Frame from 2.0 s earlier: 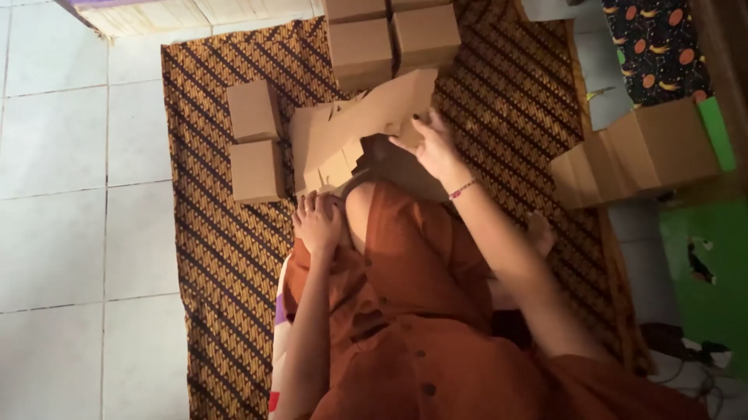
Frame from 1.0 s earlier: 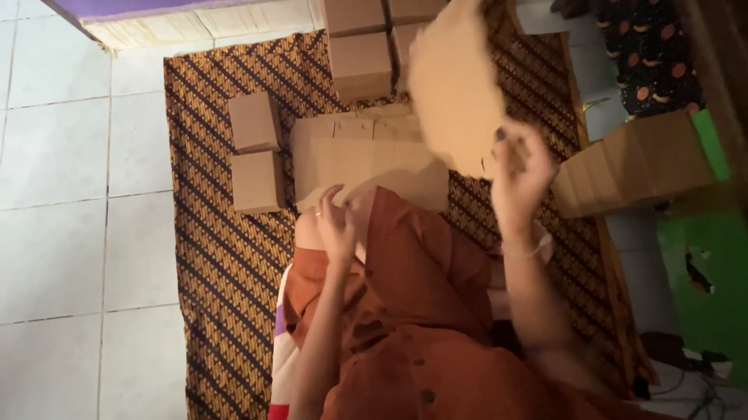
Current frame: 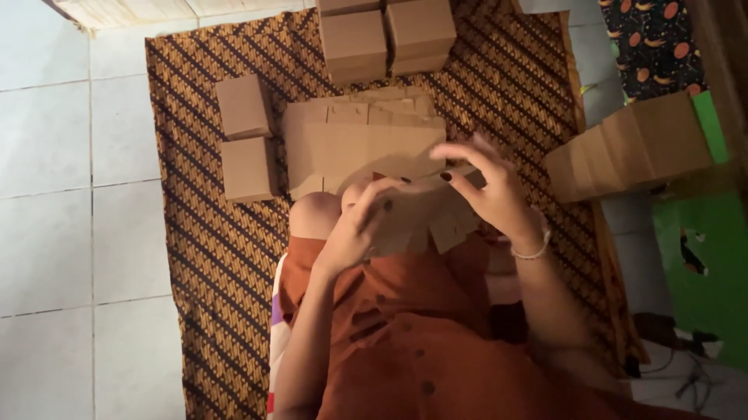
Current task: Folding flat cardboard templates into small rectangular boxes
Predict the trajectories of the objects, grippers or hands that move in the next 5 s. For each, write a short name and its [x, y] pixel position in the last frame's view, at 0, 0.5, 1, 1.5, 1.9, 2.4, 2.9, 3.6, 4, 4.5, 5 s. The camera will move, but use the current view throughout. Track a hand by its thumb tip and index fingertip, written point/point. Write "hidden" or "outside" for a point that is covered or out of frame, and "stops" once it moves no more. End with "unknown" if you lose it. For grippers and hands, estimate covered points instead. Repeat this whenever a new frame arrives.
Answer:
brown cardboard box template: [418, 212] [444, 178] [405, 163] [406, 171] [402, 159] [399, 157] [391, 157] [393, 159] [391, 154] [389, 158] [386, 150]
left hand: [386, 214]/[403, 179] [394, 186]/[381, 164] [408, 178]/[404, 181] [399, 181]/[395, 181] [406, 187]/[410, 169] [411, 192]/[413, 179] [410, 195]/[412, 182] [411, 194]/[412, 185] [403, 191]/[404, 177] [408, 196]/[409, 182] [404, 189]/[400, 170]
right hand: [443, 168]/[434, 143] [486, 148]/[481, 145] [454, 185]/[447, 188] [442, 178]/[443, 179] [445, 174]/[445, 169] [435, 179]/[437, 175] [435, 178]/[435, 174] [433, 180]/[433, 180] [426, 180]/[428, 175] [422, 182]/[423, 184] [404, 200]/[398, 175]

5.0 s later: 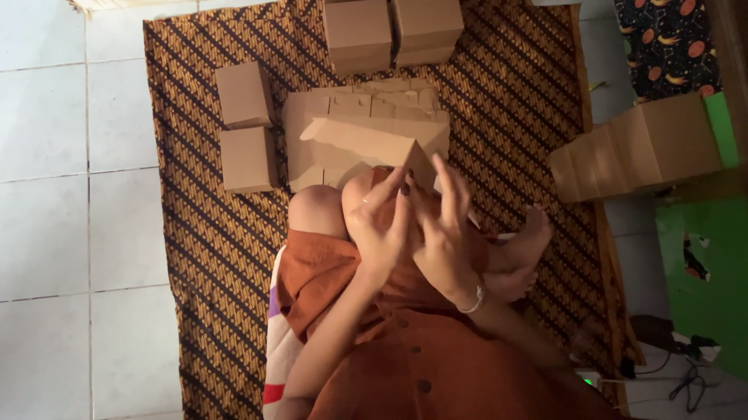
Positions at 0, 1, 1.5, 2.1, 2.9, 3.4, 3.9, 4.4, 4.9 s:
brown cardboard box template: [392, 148] [432, 161] [439, 135] [363, 153] [354, 151] [362, 149] [386, 126] [376, 123] [374, 125]
left hand: [408, 189]/[405, 169] [454, 229]/[457, 232] [470, 220]/[479, 211] [406, 186]/[390, 171] [410, 180]/[409, 190] [416, 177]/[412, 188] [416, 148]/[423, 157] [414, 147]/[425, 149] [413, 149]/[423, 144]
right hand: [409, 200]/[403, 174] [433, 176]/[468, 121] [454, 149]/[489, 101] [421, 213]/[464, 185] [447, 182]/[450, 163] [434, 151]/[435, 148] [440, 132]/[442, 126] [434, 133]/[441, 133] [436, 132]/[444, 134]

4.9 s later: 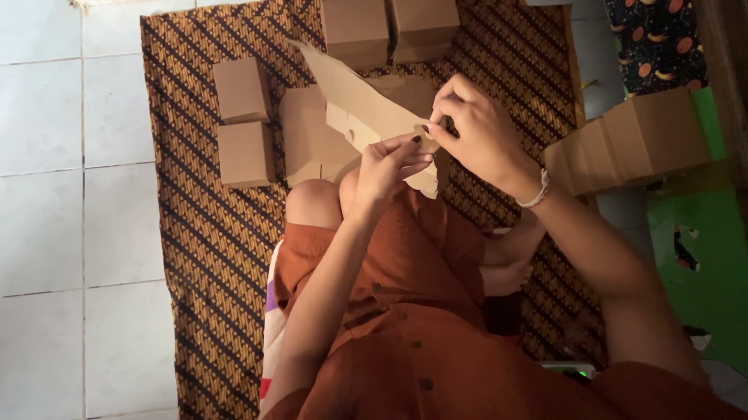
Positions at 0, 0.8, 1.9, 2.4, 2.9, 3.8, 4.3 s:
brown cardboard box template: [374, 119] [376, 120] [363, 120] [367, 127] [369, 130] [373, 140] [405, 145]
left hand: [411, 143]/[421, 138] [411, 140]/[418, 139] [416, 152]/[422, 137] [415, 150]/[417, 137] [405, 146]/[412, 142] [387, 143]/[391, 153] [340, 149]/[352, 144]
right hand: [434, 125]/[442, 126] [428, 132]/[435, 130] [432, 130]/[439, 129] [423, 133]/[437, 134] [422, 130]/[430, 134] [428, 172]/[420, 140] [460, 192]/[502, 153]

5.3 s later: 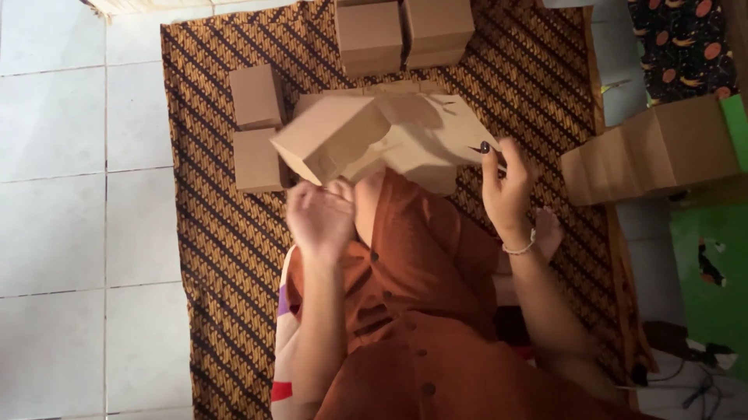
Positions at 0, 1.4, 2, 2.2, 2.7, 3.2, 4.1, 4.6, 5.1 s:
brown cardboard box template: [380, 134] [382, 176] [381, 176] [386, 178] [394, 184] [394, 184] [389, 189] [392, 184] [391, 175]
left hand: [309, 174]/[309, 199] [397, 166]/[417, 184] [405, 181]/[392, 163] [400, 190]/[412, 181] [408, 192]/[402, 184] [399, 195]/[396, 187] [379, 202]/[379, 195] [380, 198]/[378, 191] [430, 199]/[416, 183]
right hand: [489, 140]/[489, 161] [464, 161]/[466, 155] [468, 161]/[462, 152] [449, 167]/[448, 154] [456, 162]/[459, 163] [450, 167]/[451, 168] [443, 170]/[444, 172] [437, 170]/[435, 171] [426, 183]/[415, 164]

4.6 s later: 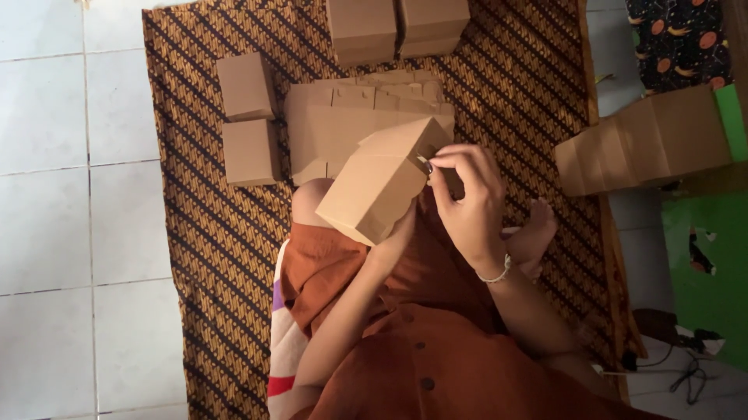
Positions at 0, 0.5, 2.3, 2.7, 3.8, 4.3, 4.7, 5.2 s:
brown cardboard box template: [386, 178] [385, 169] [347, 148] [352, 148] [348, 147] [350, 144] stops
left hand: [374, 192]/[372, 184] [425, 193]/[411, 176] [338, 144]/[347, 152] [340, 150]/[350, 158] stops
right hand: [432, 164]/[430, 165] [421, 178]/[410, 158] [540, 260]/[540, 260] [542, 262]/[546, 265] [540, 257]/[532, 268] [535, 259]/[534, 272] [537, 262]/[534, 274] [531, 260]/[528, 275]

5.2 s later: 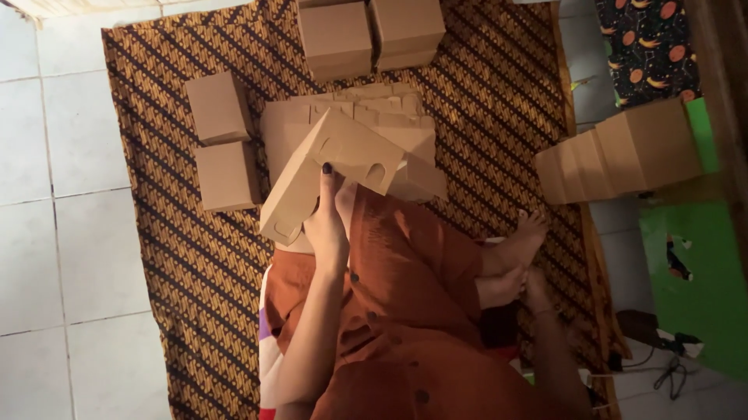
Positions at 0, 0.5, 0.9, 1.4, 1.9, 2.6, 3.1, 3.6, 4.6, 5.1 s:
brown cardboard box template: [338, 159] [336, 159] [332, 163] [335, 148] [347, 172] [356, 180] [356, 182] [361, 171] [371, 166] [364, 167]
left hand: [327, 167]/[331, 172] [325, 166]/[331, 173] [321, 167]/[328, 173] [292, 166]/[294, 156] [283, 180]/[284, 179] [406, 225]/[382, 187] [420, 225]/[394, 177] [407, 207]/[406, 202] [411, 207]/[413, 193] [395, 196]/[398, 192]
right hand: [516, 260]/[514, 274] [521, 258]/[517, 271] [520, 264]/[520, 272] [520, 205]/[514, 207] [397, 169]/[401, 147] [435, 175]/[438, 173] [418, 192]/[422, 182] [395, 191]/[416, 175] [441, 136]/[444, 128] [438, 159]/[445, 154]

